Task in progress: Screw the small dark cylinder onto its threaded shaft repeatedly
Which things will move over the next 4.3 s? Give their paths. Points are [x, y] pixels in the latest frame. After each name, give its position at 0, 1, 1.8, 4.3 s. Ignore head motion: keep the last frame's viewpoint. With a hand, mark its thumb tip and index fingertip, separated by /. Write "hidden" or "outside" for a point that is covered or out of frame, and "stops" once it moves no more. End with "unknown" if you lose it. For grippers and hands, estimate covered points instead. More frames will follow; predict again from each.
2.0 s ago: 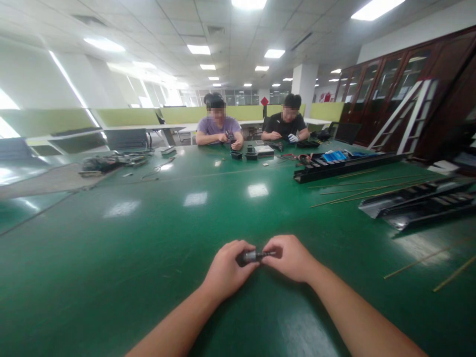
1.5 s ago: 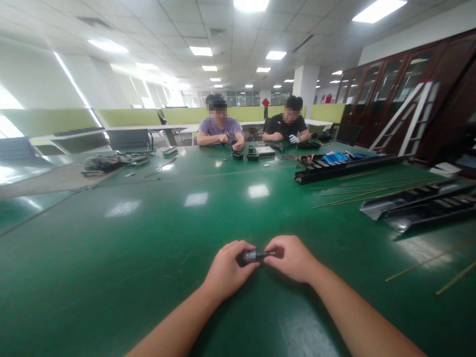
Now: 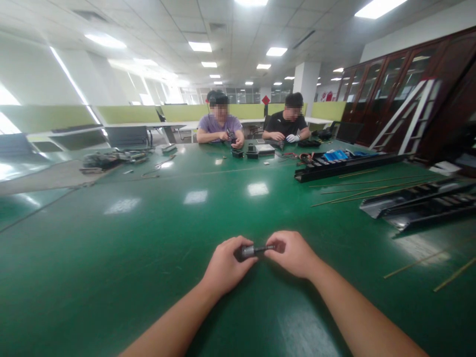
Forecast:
left hand: [254, 259]/[253, 248] [252, 257]/[251, 246] [252, 257]/[251, 246] [240, 311]/[245, 281]
right hand: [268, 253]/[267, 251] [271, 250]/[268, 249] [271, 250]/[269, 249] [272, 297]/[262, 281]

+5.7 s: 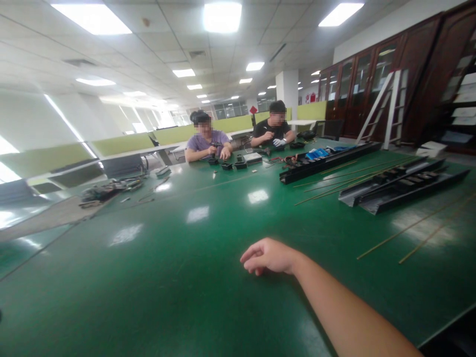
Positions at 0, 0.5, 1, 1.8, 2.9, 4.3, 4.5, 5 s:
dark and silver cylinder with threaded shaft: hidden hidden [162, 280] [237, 257] stops
right hand: [244, 270]/[240, 263] [244, 271]/[240, 264] [252, 253]/[249, 249] [252, 260]/[246, 250] [250, 264]/[245, 259] [249, 260]/[245, 258] stops

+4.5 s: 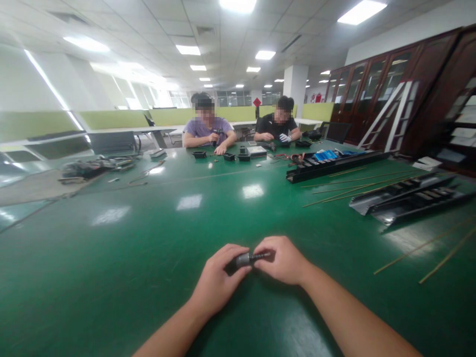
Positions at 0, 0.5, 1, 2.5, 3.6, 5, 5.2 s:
right hand: [257, 264]/[253, 260] [256, 263]/[255, 260] [257, 261]/[255, 260] [260, 259]/[258, 257] [263, 257]/[262, 256] stops

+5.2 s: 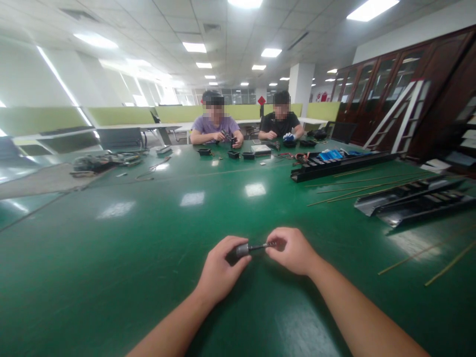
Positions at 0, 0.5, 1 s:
right hand: [270, 250]/[268, 249] [270, 250]/[269, 249] [272, 240]/[272, 238]

